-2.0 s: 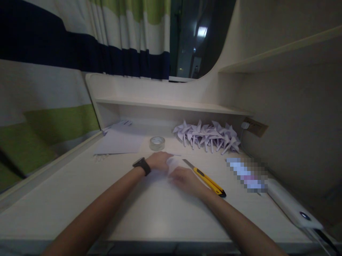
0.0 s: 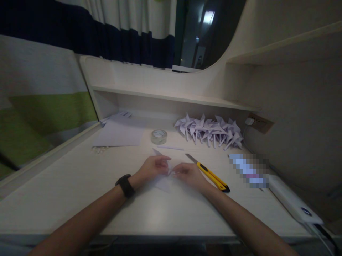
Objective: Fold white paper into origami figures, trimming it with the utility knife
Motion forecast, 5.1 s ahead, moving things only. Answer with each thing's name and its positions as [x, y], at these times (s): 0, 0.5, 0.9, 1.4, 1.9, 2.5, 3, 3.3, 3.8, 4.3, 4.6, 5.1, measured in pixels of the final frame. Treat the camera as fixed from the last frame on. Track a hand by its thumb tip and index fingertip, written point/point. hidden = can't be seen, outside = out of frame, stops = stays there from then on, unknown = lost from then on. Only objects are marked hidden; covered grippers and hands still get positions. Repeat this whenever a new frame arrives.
left hand: [169, 171]/[171, 161] [168, 172]/[171, 162] [169, 172]/[171, 162] [170, 170]/[170, 161] [170, 170]/[170, 158] [169, 172]/[169, 163] [171, 172]/[170, 163] [172, 171]/[171, 164] [171, 168]/[170, 163] [170, 170]/[171, 165] [169, 166]/[170, 164] [152, 158]/[152, 149]
right hand: [174, 175]/[172, 172] [173, 176]/[172, 174] [173, 176]/[172, 174] [173, 177]/[173, 169] [174, 173]/[174, 168] [174, 175]/[175, 170] [172, 177]/[173, 170] [172, 176]/[174, 170] [174, 172]/[176, 164] [174, 172]/[173, 164] [177, 171]/[175, 165] [180, 167]/[177, 167]

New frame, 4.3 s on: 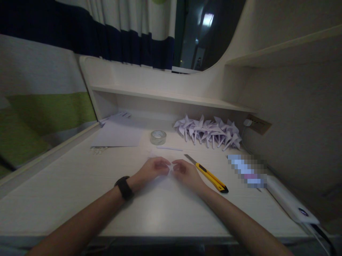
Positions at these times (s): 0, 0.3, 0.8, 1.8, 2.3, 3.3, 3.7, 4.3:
white paper pinwheel sheet: [170, 169] [168, 168] [162, 169] [160, 169] [165, 162] [168, 160] [170, 162] [171, 163]
left hand: [170, 171]/[170, 166] [168, 167]/[169, 164] [152, 159]/[151, 150] [157, 156]/[156, 159] unknown
right hand: [173, 173]/[172, 165] [176, 172]/[174, 165] [179, 168]/[176, 168] [173, 168]/[170, 170] [173, 166]/[172, 167] [177, 174]/[169, 166] [178, 174]/[171, 173] [177, 175]/[172, 175]

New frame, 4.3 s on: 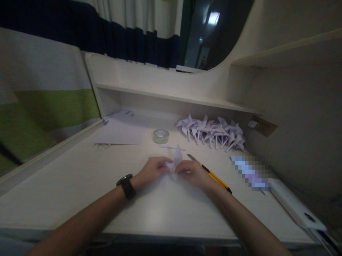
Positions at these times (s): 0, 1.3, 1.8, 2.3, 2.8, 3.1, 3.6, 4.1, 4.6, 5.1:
left hand: [169, 169]/[173, 163] [169, 170]/[173, 164] [170, 171]/[173, 164] [170, 170]/[172, 163] [170, 170]/[171, 164] [170, 172]/[173, 164] [174, 173]/[174, 162] [175, 173]/[174, 162] [160, 152]/[158, 145] [158, 157]/[153, 147]
right hand: [179, 174]/[175, 175] [180, 174]/[176, 175] [178, 175]/[175, 172] [177, 175]/[175, 173] [176, 174]/[174, 173] [177, 174]/[175, 171] [176, 171]/[176, 166] [174, 172]/[175, 167] [180, 166]/[182, 163] [180, 165]/[181, 160]

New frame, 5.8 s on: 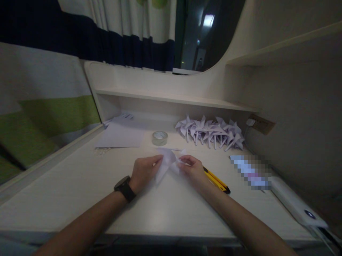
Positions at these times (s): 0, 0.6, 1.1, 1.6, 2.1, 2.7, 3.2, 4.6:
white paper pinwheel sheet: [169, 162] [169, 162] [173, 160] [175, 159] [176, 157] stops
left hand: [161, 161]/[163, 160] [161, 155]/[161, 155] [170, 158]/[170, 157] [171, 160]/[173, 157] [173, 159]/[174, 157] [172, 158]/[175, 157] [168, 158]/[172, 157] [169, 149]/[167, 146]
right hand: [177, 164]/[180, 160] [175, 166]/[178, 163] [178, 164]/[180, 159] [182, 166]/[178, 163] [182, 166]/[180, 163] [183, 167]/[181, 166] [187, 167]/[180, 162] [187, 161]/[181, 156]

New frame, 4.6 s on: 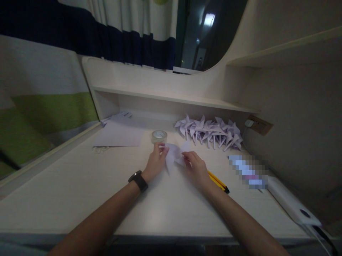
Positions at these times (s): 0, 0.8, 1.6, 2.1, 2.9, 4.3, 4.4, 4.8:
left hand: [169, 149]/[167, 145] [172, 155]/[173, 161] [168, 149]/[170, 151] [167, 149]/[164, 143] [172, 154]/[168, 156] [173, 157]/[173, 157] stops

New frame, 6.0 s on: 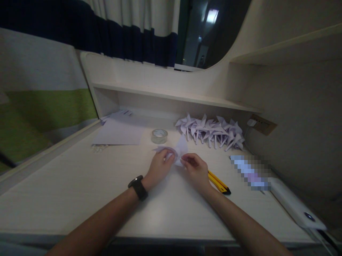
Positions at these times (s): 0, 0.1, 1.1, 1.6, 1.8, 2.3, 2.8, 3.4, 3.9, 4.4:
left hand: [174, 156]/[175, 156] [173, 156]/[176, 157] [176, 156]/[176, 157] [175, 157]/[177, 157] [175, 157]/[177, 157] [176, 158]/[178, 158] [175, 156]/[177, 158] [176, 158]/[178, 159] [178, 159]/[170, 152] [179, 159]/[180, 154]
right hand: [183, 161]/[184, 158] [183, 161]/[183, 158] [181, 160]/[189, 152] [182, 161]/[186, 150] [180, 161]/[181, 156] stops

